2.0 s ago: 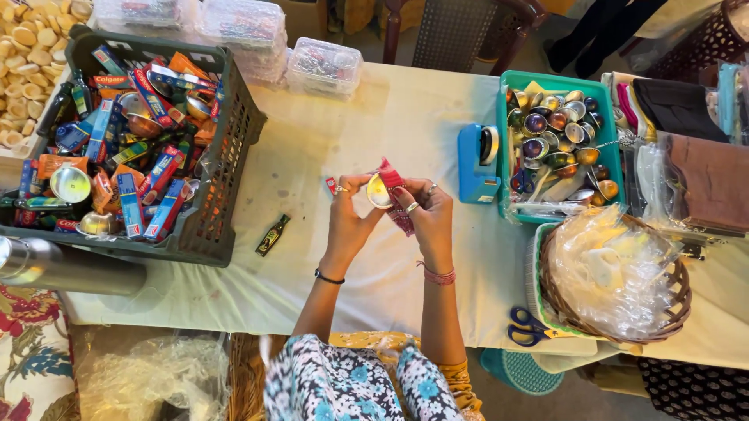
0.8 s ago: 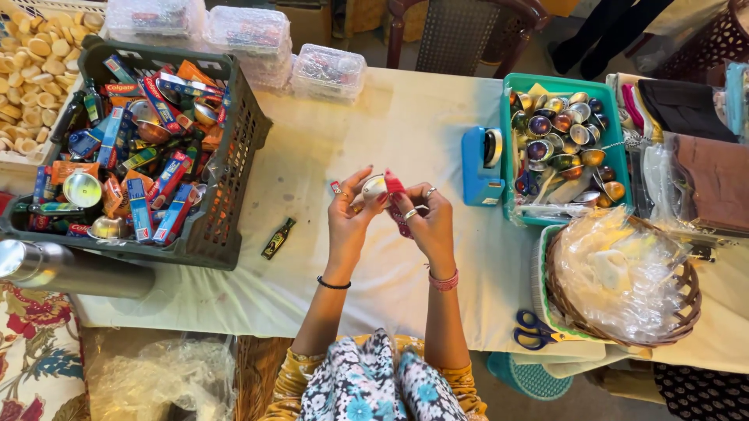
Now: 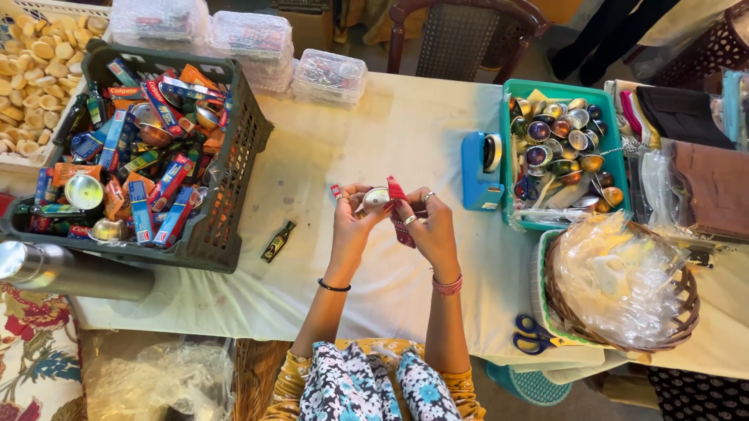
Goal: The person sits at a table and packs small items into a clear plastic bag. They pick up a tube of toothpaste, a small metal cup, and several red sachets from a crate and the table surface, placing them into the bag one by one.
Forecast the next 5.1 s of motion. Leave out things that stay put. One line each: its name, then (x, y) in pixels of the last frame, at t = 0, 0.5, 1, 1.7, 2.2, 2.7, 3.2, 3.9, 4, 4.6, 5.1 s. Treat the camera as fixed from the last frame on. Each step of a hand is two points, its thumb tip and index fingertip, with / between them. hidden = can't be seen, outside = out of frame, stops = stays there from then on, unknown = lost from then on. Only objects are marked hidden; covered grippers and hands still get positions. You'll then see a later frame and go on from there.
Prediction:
small metal cup: (377, 199) (377, 191) (387, 196) (401, 203) (399, 204) (390, 204) (352, 217) (299, 234) stops
red patterned cloth: (400, 208) (391, 189) (390, 189) (391, 189) (411, 211) (406, 209) (463, 193) (463, 195) (441, 191) (411, 175) (396, 191)
small red and blue toothpaste box: (337, 194) (337, 194) (337, 194) (337, 194) (337, 194) (337, 194) (337, 194) (363, 189) (377, 170) (424, 154) (412, 176)
left hand: (388, 205)/(372, 186) (375, 195)/(369, 172) (385, 198)/(384, 180) (402, 223)/(389, 186) (401, 217)/(390, 187) (397, 222)/(381, 188) (307, 240)/(298, 225) (371, 213)/(365, 201) (378, 204)/(375, 186) (405, 207)/(404, 176) (402, 218)/(403, 189)
right hand: (401, 202)/(404, 204) (402, 193)/(397, 185) (407, 203)/(395, 181) (402, 194)/(399, 187) (417, 193)/(415, 219) (410, 194)/(409, 203) (499, 190)/(488, 179) (493, 191)/(482, 185) (468, 186)/(458, 184) (420, 192)/(419, 182) (416, 192)/(415, 178)

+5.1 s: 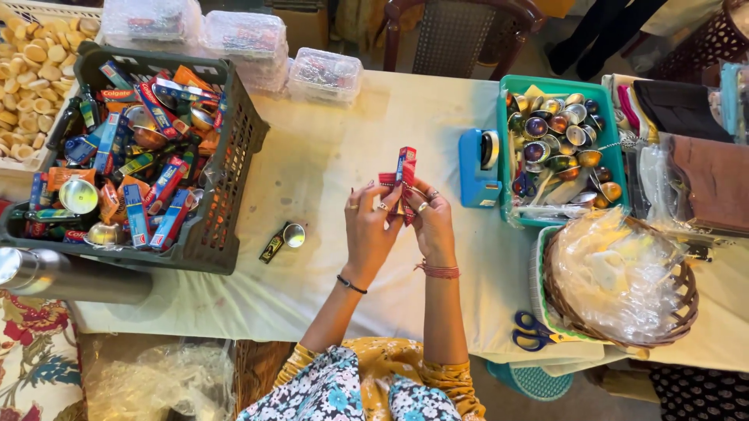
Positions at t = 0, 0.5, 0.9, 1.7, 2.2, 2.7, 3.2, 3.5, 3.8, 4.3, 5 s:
red patterned cloth: (394, 189) (409, 186) (417, 184) (426, 190) (419, 199) (391, 204) (441, 189) (399, 203) (390, 212) (423, 198) (419, 188)
small red and blue toothpaste box: (405, 172) (416, 193) (419, 201) (417, 207) (411, 222) (413, 166) (421, 214) (412, 158) (385, 169) (398, 207) (381, 205)
left hand: (401, 216)/(401, 187) (409, 235)/(413, 216) (412, 237)/(411, 211) (412, 235)/(403, 220) (410, 243)/(403, 231) (384, 205)/(391, 210) (397, 226)/(406, 244) (392, 209)/(404, 222) (359, 193)/(362, 188) (401, 215)/(396, 203) (381, 201)/(379, 186)
right hand: (414, 190)/(414, 176) (436, 189)/(427, 185) (438, 186)/(420, 182) (439, 180)/(419, 172) (434, 183)/(417, 182) (408, 190)/(391, 186) (465, 181)/(437, 173) (417, 183)/(396, 180) (395, 203)/(389, 193) (443, 180)/(424, 178) (425, 181)/(421, 175)

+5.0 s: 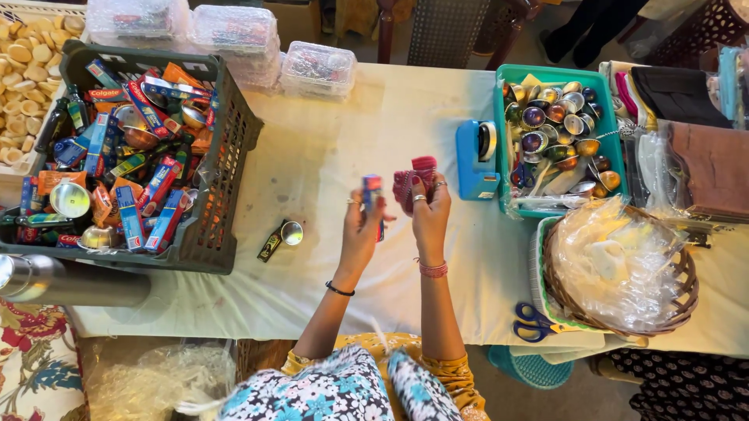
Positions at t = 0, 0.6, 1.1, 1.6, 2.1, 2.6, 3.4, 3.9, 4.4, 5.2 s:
red patterned cloth: (414, 185) (402, 181) (421, 181) (393, 173) (395, 184) (376, 206) (428, 182) (434, 201) (417, 226) (423, 233)
small red and blue toothpaste box: (373, 206) (394, 206) (391, 206) (367, 202) (384, 182) (352, 189) (385, 208) (310, 216) (335, 247) (337, 251)
left hand: (377, 199)/(374, 183) (399, 223)/(392, 193) (395, 224)/(389, 192) (373, 209)/(352, 171) (391, 213)/(351, 178) (396, 211)/(331, 159) (388, 230)/(380, 222) (312, 232)/(301, 218) (330, 258)/(321, 238) (331, 263)/(322, 240)
right hand: (420, 178)/(416, 172) (405, 185)/(406, 174) (421, 177)/(420, 168) (387, 190)/(375, 181) (406, 181)/(397, 169) (379, 204)/(370, 194) (428, 181)/(431, 171) (436, 197)/(443, 185) (419, 231)/(424, 221) (412, 269)/(435, 253)

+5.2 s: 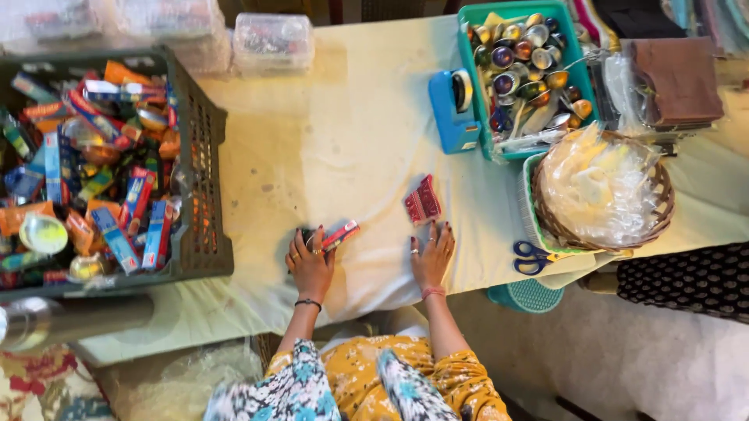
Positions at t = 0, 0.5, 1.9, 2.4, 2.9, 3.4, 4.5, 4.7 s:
small red and blue toothpaste box: (338, 236) (356, 202) (376, 194) stops
small clear plastic bag: hidden hidden hidden (610, 161) (630, 120) (391, 210) (300, 182) (317, 176)
left hand: (333, 249)/(319, 228) (354, 221)/(339, 202) (371, 244)/(355, 223) (375, 246)/(357, 224) (379, 244)/(359, 223) (375, 214)/(389, 215) (307, 177)/(312, 173) (322, 174)/(328, 174)
right hand: (415, 239)/(435, 220) (428, 243)/(439, 224) (585, 160)/(596, 156) (611, 161)/(617, 160) (617, 141)/(628, 146) (416, 192)/(414, 193) (352, 241)/(348, 222) (356, 237)/(360, 226)

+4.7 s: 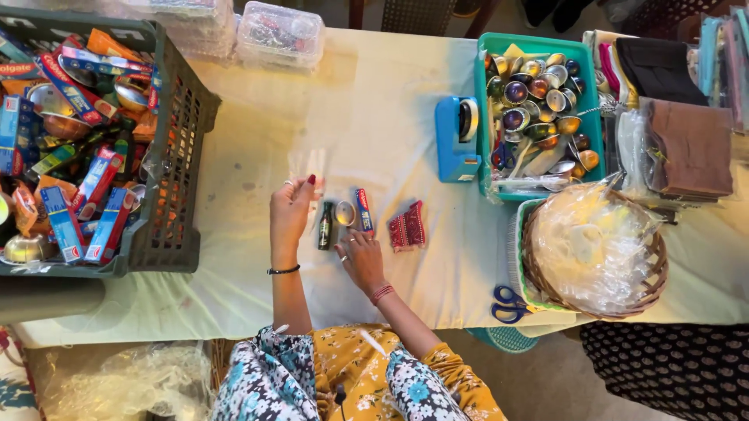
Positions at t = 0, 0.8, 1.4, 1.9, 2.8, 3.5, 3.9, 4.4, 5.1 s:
small red and blue toothpaste box: (364, 212) (364, 212) (364, 212) (364, 212) hidden (369, 211) (379, 217) (432, 187) (427, 200)
small dark green bottle: (325, 226) (380, 219) (409, 206) (386, 211) (342, 225) (311, 205) (314, 203) (333, 205) (347, 205)
small clear plastic bag: (304, 181) (346, 191) (377, 220) (380, 225) (363, 215) (321, 187) (318, 186) (352, 207) (367, 212)
left hand: (310, 180)/(317, 181) (337, 191)/(337, 189) (369, 220)/(367, 215) (380, 233)/(377, 230) (348, 194)/(359, 195) (315, 175)/(318, 174) (322, 180)/(325, 171) (356, 204)/(351, 200) (366, 218)/(360, 209)
right hand: (337, 249)/(343, 238) (371, 236)/(396, 198) (414, 211)/(432, 189) (402, 208)/(417, 194) (399, 215)/(414, 184) (369, 235)/(369, 224) (381, 243)/(381, 235) (443, 206)/(444, 198) (443, 220)/(446, 215)

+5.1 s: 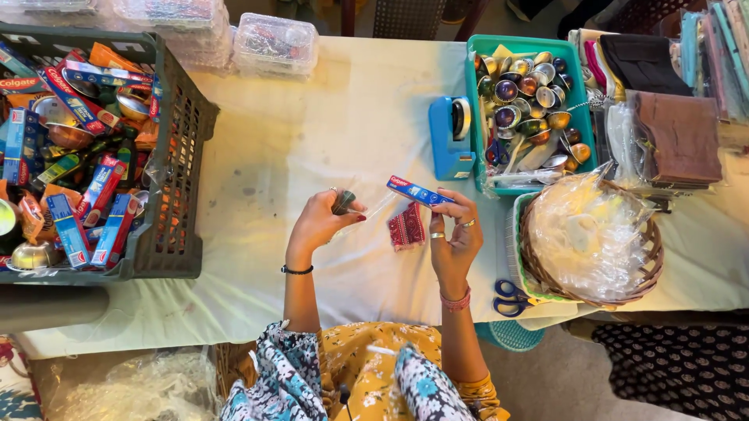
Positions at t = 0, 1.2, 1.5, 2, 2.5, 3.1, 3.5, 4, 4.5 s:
small red and blue toothpaste box: (419, 194) (421, 196) (420, 198) (417, 206) (414, 219) (366, 211) (348, 234) (298, 219) (306, 222)
small dark green bottle: (342, 205) (347, 211) (347, 211) (348, 213) (350, 218) (342, 230) (335, 230) (284, 223) (291, 224)
small clear plastic bag: (362, 212) (369, 219) (369, 218) (369, 220) (376, 232) (359, 226) (348, 222) (298, 213) (306, 215)
left hand: (362, 217)/(355, 209) (360, 227)/(365, 213) (361, 227)/(363, 213) (361, 225)/(365, 211) (363, 233)/(373, 218) (363, 220)/(371, 216) (353, 207)/(362, 205) (292, 198)/(294, 188) (307, 201)/(309, 194)
right hand: (436, 213)/(438, 208) (442, 215)/(445, 208) (440, 218)/(443, 217) (433, 222)/(434, 217) (434, 223)/(436, 213) (381, 196)/(389, 194) (382, 194)/(380, 179) (344, 237)/(351, 214) (323, 246)/(321, 211)

